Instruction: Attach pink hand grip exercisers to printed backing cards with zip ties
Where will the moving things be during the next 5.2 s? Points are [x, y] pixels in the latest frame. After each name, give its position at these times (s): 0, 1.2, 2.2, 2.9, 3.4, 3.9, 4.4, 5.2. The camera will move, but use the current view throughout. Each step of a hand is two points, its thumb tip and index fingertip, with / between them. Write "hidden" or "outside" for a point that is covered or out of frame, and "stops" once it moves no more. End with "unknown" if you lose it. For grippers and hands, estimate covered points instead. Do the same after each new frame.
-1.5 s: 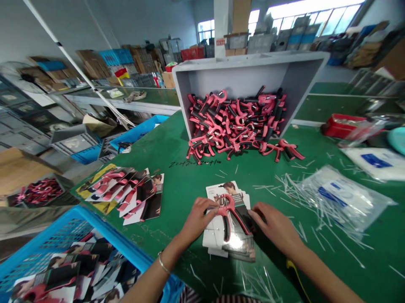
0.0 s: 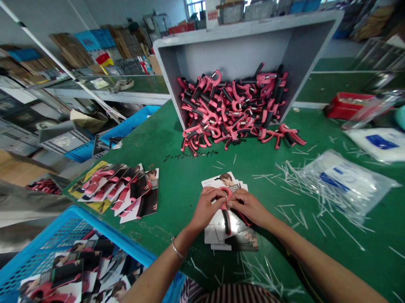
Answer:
printed backing card: [234, 221] [221, 221] [225, 213] [229, 215] [227, 215] [229, 215] [227, 217] [231, 217]
pink and black hand grip exerciser: [230, 206] [221, 209] [225, 204] [229, 205] [228, 205] [229, 204] [226, 205] [232, 209]
left hand: [226, 199]/[228, 199] [225, 235]/[212, 217] [224, 230]/[227, 228] [228, 228]/[231, 227] [226, 228]/[228, 228] [225, 230]/[228, 236] [224, 226]/[223, 216] [225, 214]/[223, 207]
right hand: [228, 203]/[227, 207] [227, 220]/[227, 222] [229, 227]/[228, 228] [234, 226]/[235, 227] [231, 226]/[232, 229] [232, 233]/[231, 236] [235, 221]/[233, 224] [292, 266]/[296, 231]

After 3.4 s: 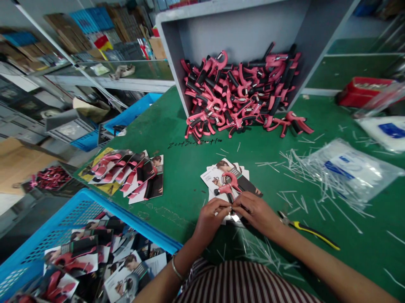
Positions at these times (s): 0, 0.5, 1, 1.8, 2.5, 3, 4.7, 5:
printed backing card: [231, 195] [232, 194] [229, 197] [230, 199] [240, 196] hidden [156, 173] [146, 139]
pink and black hand grip exerciser: [232, 187] [232, 186] [229, 187] [231, 192] [242, 196] hidden hidden [146, 137]
yellow and black cutting pliers: [297, 229] [297, 229] [297, 229] [295, 231] [271, 230] [261, 221] [280, 230] [280, 230]
printed backing card: hidden hidden hidden hidden hidden hidden [227, 197] [237, 195]
left hand: [229, 209]/[231, 209] [228, 210]/[231, 215] [227, 208]/[226, 199] [228, 196]/[226, 191] [237, 204]/[232, 186] unknown
right hand: [234, 206]/[235, 209] [234, 213]/[234, 216] [238, 203]/[236, 205] [290, 244]/[296, 214] [286, 245]/[261, 229] [265, 237]/[258, 237] [305, 170]/[300, 171] [295, 157]/[296, 159]

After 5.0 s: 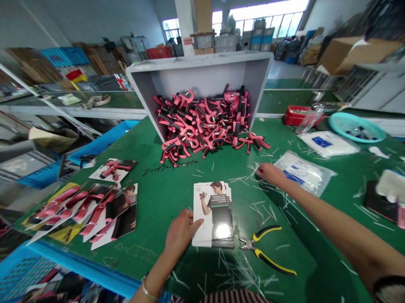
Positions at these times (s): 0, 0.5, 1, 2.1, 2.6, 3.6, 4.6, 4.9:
printed backing card: [211, 215] [214, 213] [210, 221] [212, 231] [214, 229] [207, 240] [202, 234] [202, 234]
white zip tie: [256, 172] [275, 159] [228, 199] [212, 216] [215, 213] [208, 227] [203, 226] [203, 226]
left hand: [201, 221]/[195, 221] [202, 209]/[202, 202] [200, 218]/[198, 208] [203, 235]/[208, 220] [208, 235]/[216, 229] [202, 246]/[208, 248] [194, 236]/[198, 236] [194, 238]/[200, 238]
right hand: [258, 171]/[259, 173] [268, 162]/[267, 163] [225, 203]/[222, 203] [215, 216]/[212, 219] [218, 215]/[217, 215] [212, 229]/[207, 229] [211, 229]/[202, 229] [211, 229]/[202, 229]

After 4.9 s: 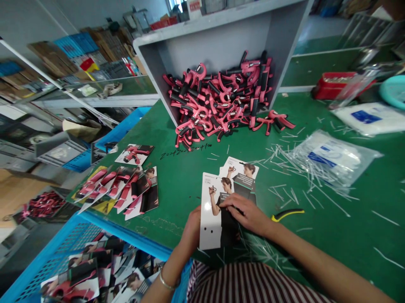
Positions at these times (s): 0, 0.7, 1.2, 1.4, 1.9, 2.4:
printed backing card: [220, 212] [222, 211] [224, 201] [229, 199] [221, 195] [230, 207]
white zip tie: hidden hidden hidden [295, 161] [298, 166] [260, 155]
left hand: [212, 215]/[218, 216] [210, 206]/[213, 197] [216, 193]/[214, 184] [220, 189]/[218, 179] [204, 188]/[199, 179] [214, 194]/[214, 187]
right hand: [229, 208]/[221, 208] [225, 209]/[225, 211] [288, 176]/[282, 176] [296, 161]/[295, 162] [299, 155]/[296, 160] [261, 152]/[262, 148]

